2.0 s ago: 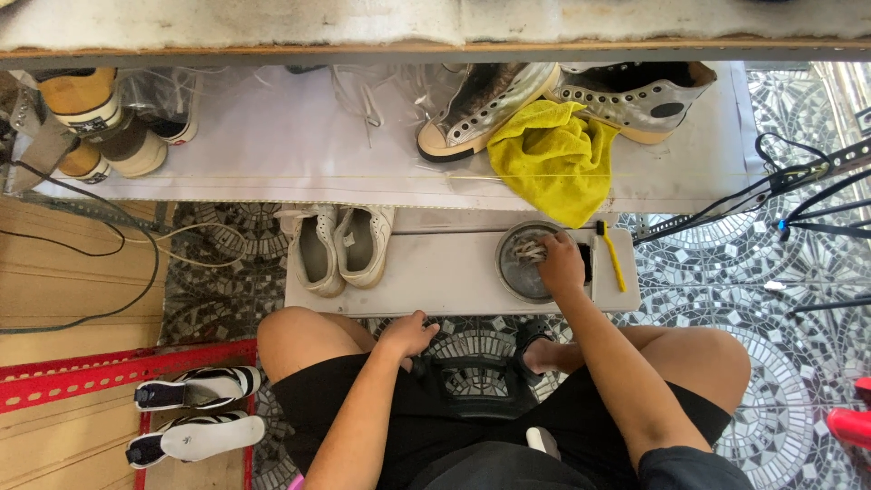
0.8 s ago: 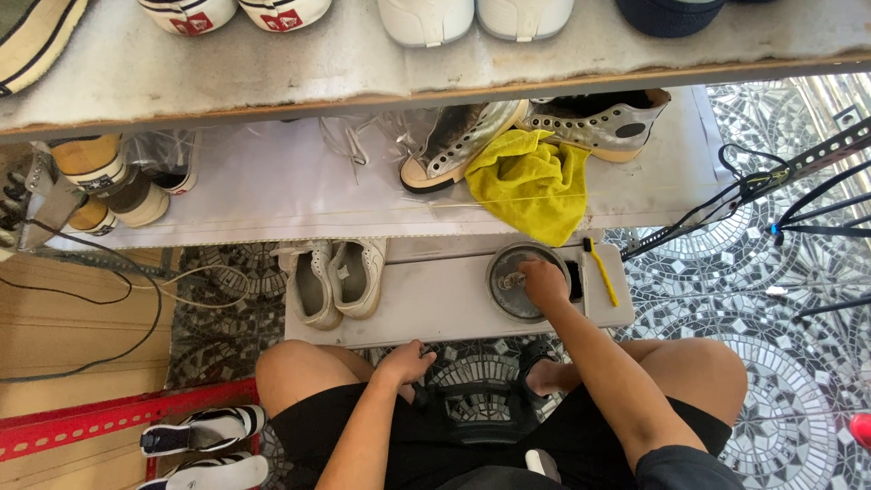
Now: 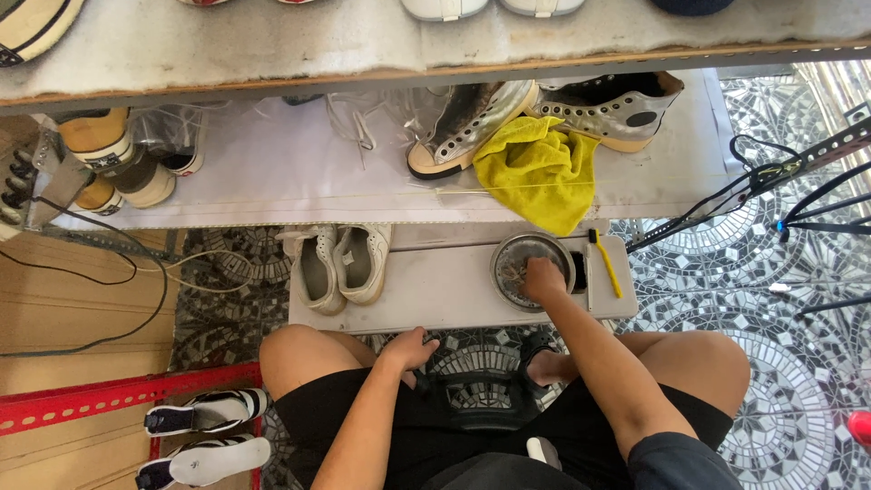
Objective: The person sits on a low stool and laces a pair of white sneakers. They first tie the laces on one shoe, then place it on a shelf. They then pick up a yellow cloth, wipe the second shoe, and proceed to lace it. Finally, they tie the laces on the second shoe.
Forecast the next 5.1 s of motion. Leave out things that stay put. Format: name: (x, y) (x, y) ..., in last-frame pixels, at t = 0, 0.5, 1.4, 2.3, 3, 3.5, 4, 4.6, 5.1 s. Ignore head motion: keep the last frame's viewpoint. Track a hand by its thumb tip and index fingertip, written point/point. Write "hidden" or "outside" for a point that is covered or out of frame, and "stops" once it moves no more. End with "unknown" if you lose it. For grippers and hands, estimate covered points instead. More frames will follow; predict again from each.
round metal bowl: (532, 271) (532, 271) (532, 271) (526, 245) (539, 242) (543, 249) stops
bunch of wet white shoelaces: (519, 271) (527, 265) (540, 254) stops
black shoelaces: (735, 188) (735, 188) (735, 188) (735, 188) (735, 188) (735, 188) (726, 195) (768, 191) outside
left hand: (437, 337)/(423, 333) (436, 338)/(424, 333) (435, 339)/(421, 335) (434, 341)/(418, 338) (433, 341)/(418, 335) (434, 342)/(421, 334) (483, 314)/(483, 295) (488, 344)/(488, 343) (490, 349)/(489, 349)
right hand: (518, 288)/(532, 268) (538, 264)/(538, 262) (539, 274)/(548, 277) (548, 265)/(548, 268) (556, 263)/(560, 266) (672, 217)/(682, 228) (706, 181)/(746, 178) (765, 169)/(767, 171) outside

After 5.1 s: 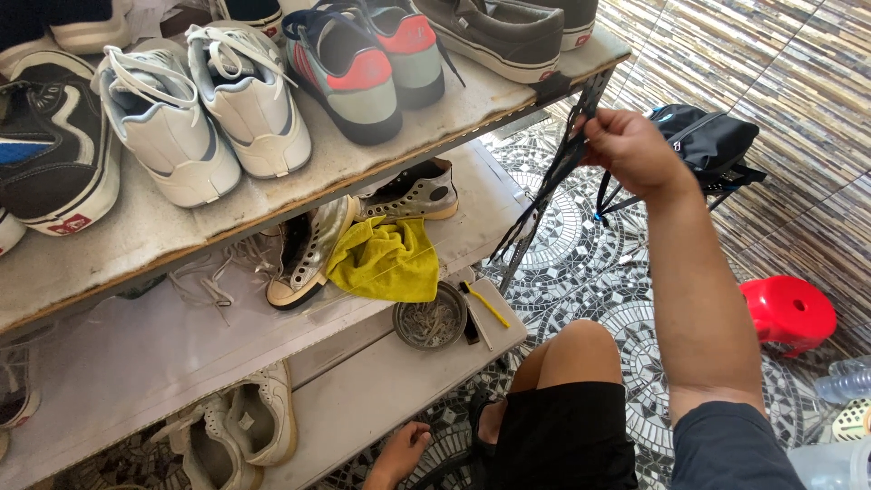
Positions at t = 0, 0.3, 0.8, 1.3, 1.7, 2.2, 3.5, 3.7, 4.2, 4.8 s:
black shoelaces: (547, 188) (592, 159) (643, 194) (614, 154) (548, 189) (511, 191) (477, 238) stops
left hand: (428, 433)/(430, 433) (430, 433)/(431, 432) (429, 433)/(431, 431) (430, 435)/(432, 433) (431, 439)/(427, 438) (428, 442)/(423, 440) (318, 449)/(320, 444) (322, 440)/(323, 433) (296, 439)/(276, 430) (297, 432)/(277, 426)
right hand: (583, 128)/(576, 132) (651, 96)/(642, 95) (753, 30)/(746, 25) (713, 25)/(689, 29) (574, 124)/(564, 129) (514, 138)/(516, 143) (465, 190)/(480, 194) (433, 301)/(457, 315) (430, 333)/(422, 302) (432, 314)/(428, 302)

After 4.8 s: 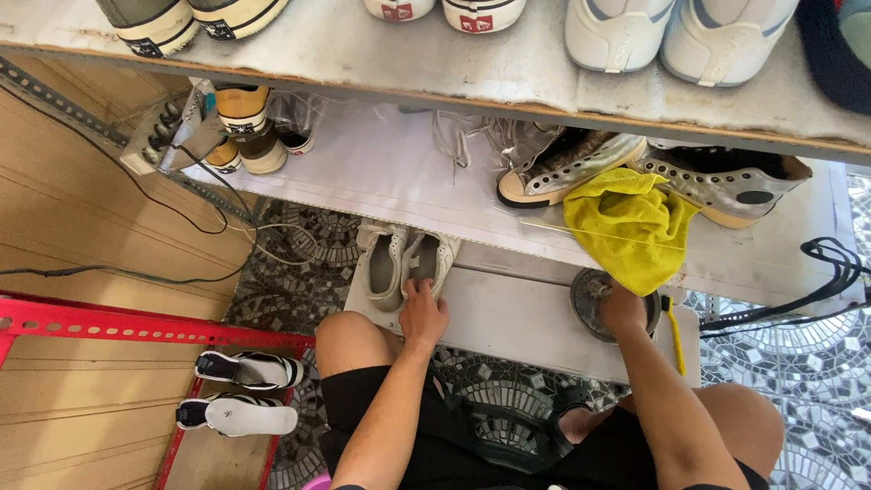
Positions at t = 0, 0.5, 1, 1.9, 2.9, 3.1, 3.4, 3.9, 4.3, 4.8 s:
bunch of wet white shoelaces: (600, 291) (606, 302) (612, 302) (616, 302) (621, 308) stops
yellow cloth: (629, 226) (629, 226) (629, 226) (629, 226) (671, 192) (737, 225) (562, 366) (569, 388) (561, 439) (585, 443)
white sneaker with gum sole: (429, 265) (430, 266) (433, 265) (481, 296) (496, 306) stops
left hand: (442, 302)/(432, 285) (441, 300)/(431, 286) (434, 299)/(431, 293) (485, 350)/(482, 341) (495, 319)/(490, 328) (508, 345)/(511, 339) (535, 419)/(555, 371) (570, 428)/(576, 421) (550, 437)/(534, 442) (534, 405)/(543, 409)
right hand: (608, 299)/(611, 285) (619, 281)/(623, 274) (634, 282)/(639, 295) (649, 295)/(654, 288) (708, 154)/(722, 166) (813, 229)/(827, 214) (592, 400)/(610, 383) (611, 424)/(604, 368) (587, 403)/(582, 390) (649, 420)/(617, 413)

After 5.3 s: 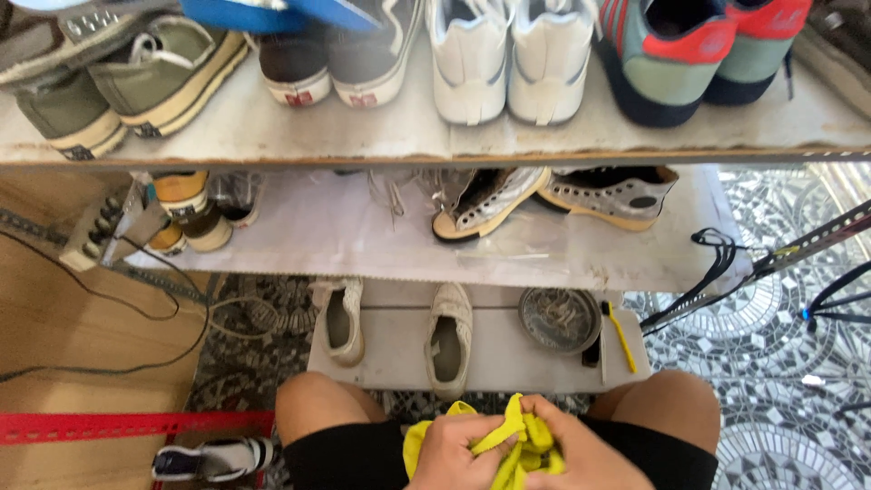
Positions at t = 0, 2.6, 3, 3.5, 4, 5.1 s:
yellow cloth: (497, 442) (685, 449) (700, 445) (688, 446) (609, 394) (570, 400)
white sneaker with gum sole: (448, 339) (452, 378) (472, 377) (466, 353) (444, 356) (433, 354)
left hand: (514, 434)/(508, 439) (453, 441)/(413, 426) (473, 483)/(421, 482) (474, 454)/(436, 468) (467, 406)/(450, 411) (470, 389)/(458, 382)
right hand: (514, 468)/(515, 414) (775, 439)/(755, 436) (753, 432)/(738, 431) (734, 397)/(716, 395) (635, 405)/(598, 396) (638, 384)/(628, 364)

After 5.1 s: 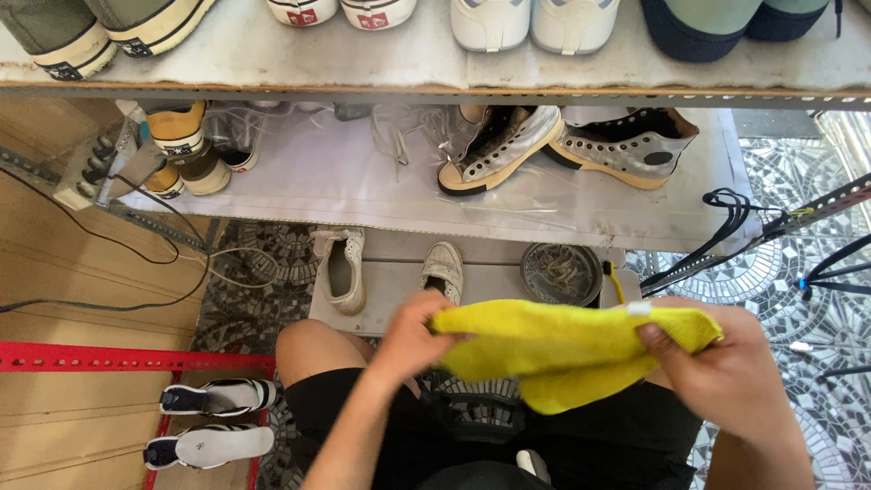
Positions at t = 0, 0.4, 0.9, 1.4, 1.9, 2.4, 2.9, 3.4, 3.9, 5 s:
yellow cloth: (572, 347) (545, 334) (497, 393) (511, 357) (529, 280) (498, 327) (545, 287) (551, 254) (536, 225) (545, 222)
white sneaker with gum sole: (440, 279) (440, 279) (440, 279) (440, 279) (440, 279) (440, 279) (440, 279) (440, 279) (440, 279) (476, 310)
left hand: (472, 335)/(461, 328) (367, 309)/(409, 285) (404, 403)/(425, 368) (397, 333)/(385, 286) (370, 348)/(375, 350) (385, 329)/(388, 306) (406, 235)/(412, 232) (432, 184)/(426, 184) (474, 224)/(472, 207) (419, 230)/(418, 244)
right hand: (642, 332)/(634, 313) (790, 301)/(689, 307) (602, 376)/(581, 376) (606, 369)/(608, 338) (644, 371)/(640, 375) (629, 354)/(625, 333) (691, 263)/(683, 253) (685, 186)/(690, 192) (565, 221)/(572, 203) (493, 326)/(498, 307)

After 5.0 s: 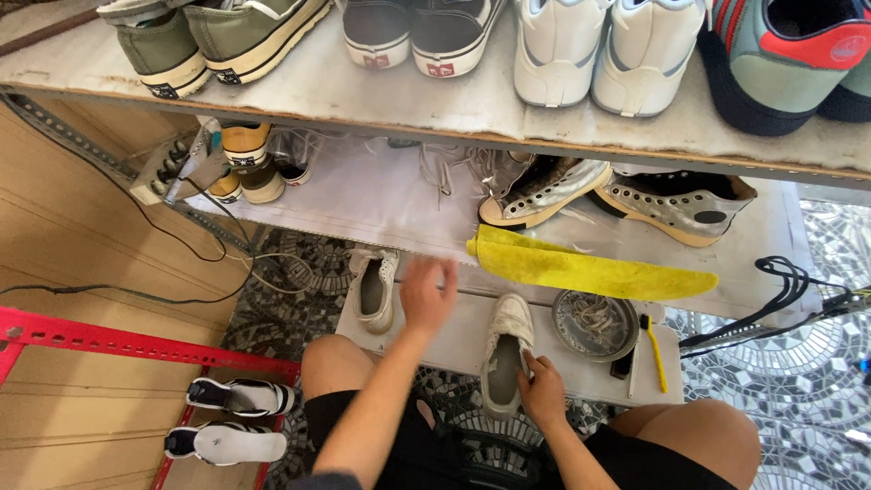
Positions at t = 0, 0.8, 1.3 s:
loose white shoelace: (440, 170) (440, 168) (413, 184)
left hand: (456, 264)/(453, 277) (451, 178)/(441, 184) (353, 168)/(376, 174)
right hand: (518, 368)/(525, 348) (500, 360)/(509, 345) (501, 363)/(509, 351)

